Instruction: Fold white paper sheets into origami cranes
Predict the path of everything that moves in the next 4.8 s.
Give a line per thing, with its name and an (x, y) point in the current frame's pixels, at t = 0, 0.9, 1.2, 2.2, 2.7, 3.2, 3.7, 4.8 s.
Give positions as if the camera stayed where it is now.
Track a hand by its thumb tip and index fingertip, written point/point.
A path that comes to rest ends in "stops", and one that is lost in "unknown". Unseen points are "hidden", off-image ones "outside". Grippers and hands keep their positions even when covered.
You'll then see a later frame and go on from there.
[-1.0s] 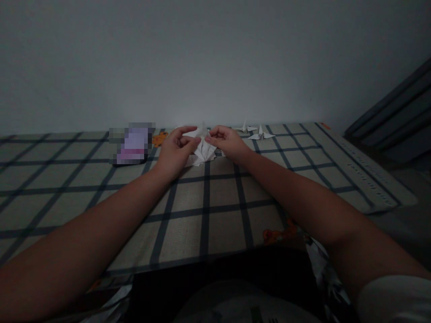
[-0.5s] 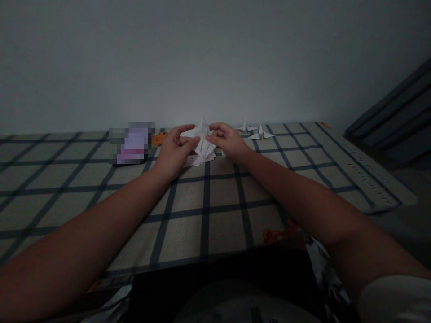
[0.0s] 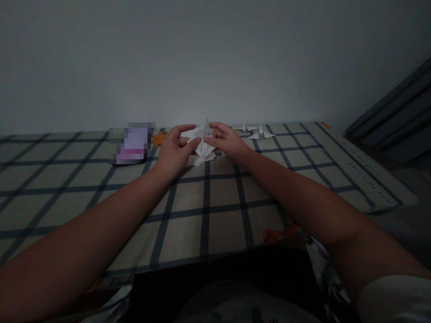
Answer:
left hand: (202, 141)/(196, 129) (202, 141)/(196, 143) (204, 142)/(196, 143) (199, 137)/(188, 136) (197, 134)/(185, 134) (202, 140)/(192, 129) (202, 144)/(193, 126) (206, 147)/(199, 128)

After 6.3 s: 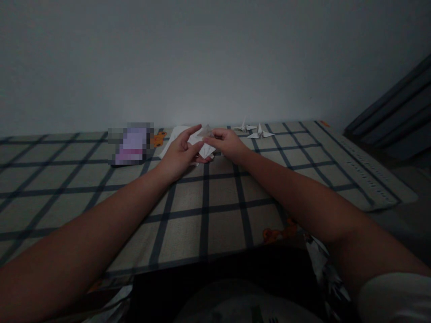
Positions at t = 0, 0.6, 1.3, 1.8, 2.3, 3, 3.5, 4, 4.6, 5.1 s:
partly folded white origami paper: (205, 144) (205, 141) (202, 145) (200, 146) (202, 146) (202, 147) (202, 146) (198, 142) (199, 140) (199, 138)
left hand: (207, 144)/(201, 127) (213, 155)/(204, 128) (201, 141)/(195, 146) (201, 142)/(195, 148) (202, 144)/(198, 148) (207, 148)/(206, 153) (208, 149)/(207, 151) (199, 138)/(197, 143) (200, 139)/(195, 148) (200, 139)/(194, 146)
right hand: (201, 139)/(206, 143) (203, 136)/(206, 140) (199, 138)/(210, 146) (199, 140)/(208, 147) (204, 140)/(208, 144) (200, 136)/(210, 142) (205, 127)/(213, 142) (199, 140)/(207, 144) (198, 142)/(209, 148) (199, 149)/(205, 149)

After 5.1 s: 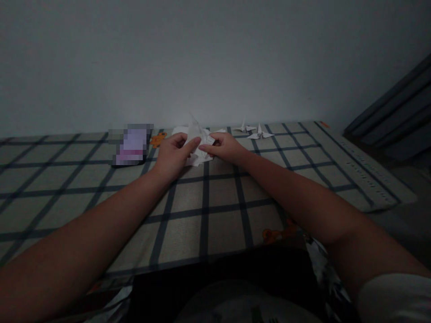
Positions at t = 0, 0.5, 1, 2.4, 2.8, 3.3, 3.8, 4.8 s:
right hand: (199, 149)/(205, 150) (200, 147)/(208, 149) (202, 140)/(209, 145) (209, 138)/(214, 141) (208, 142)/(208, 144) (203, 151)/(203, 152) (200, 157)/(194, 141) (204, 139)/(200, 141)

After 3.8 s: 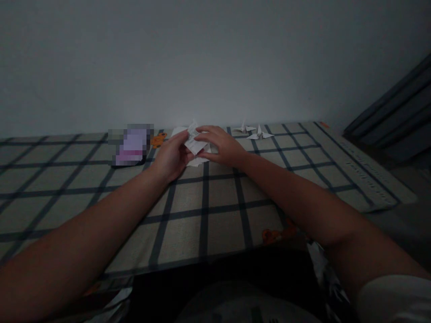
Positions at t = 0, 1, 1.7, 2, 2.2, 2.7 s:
partly folded white origami paper: (194, 140) (197, 140) (202, 147) (200, 146) (201, 146) (197, 138)
left hand: (189, 133)/(193, 131) (203, 146)/(205, 138) (204, 150)/(207, 143) (205, 146)/(207, 141) (205, 146)/(207, 142) (198, 137)/(202, 134)
right hand: (199, 157)/(194, 142) (204, 140)/(200, 142) (209, 146)/(199, 144) (206, 145)/(201, 144) (204, 143)/(202, 143) (208, 140)/(201, 130)

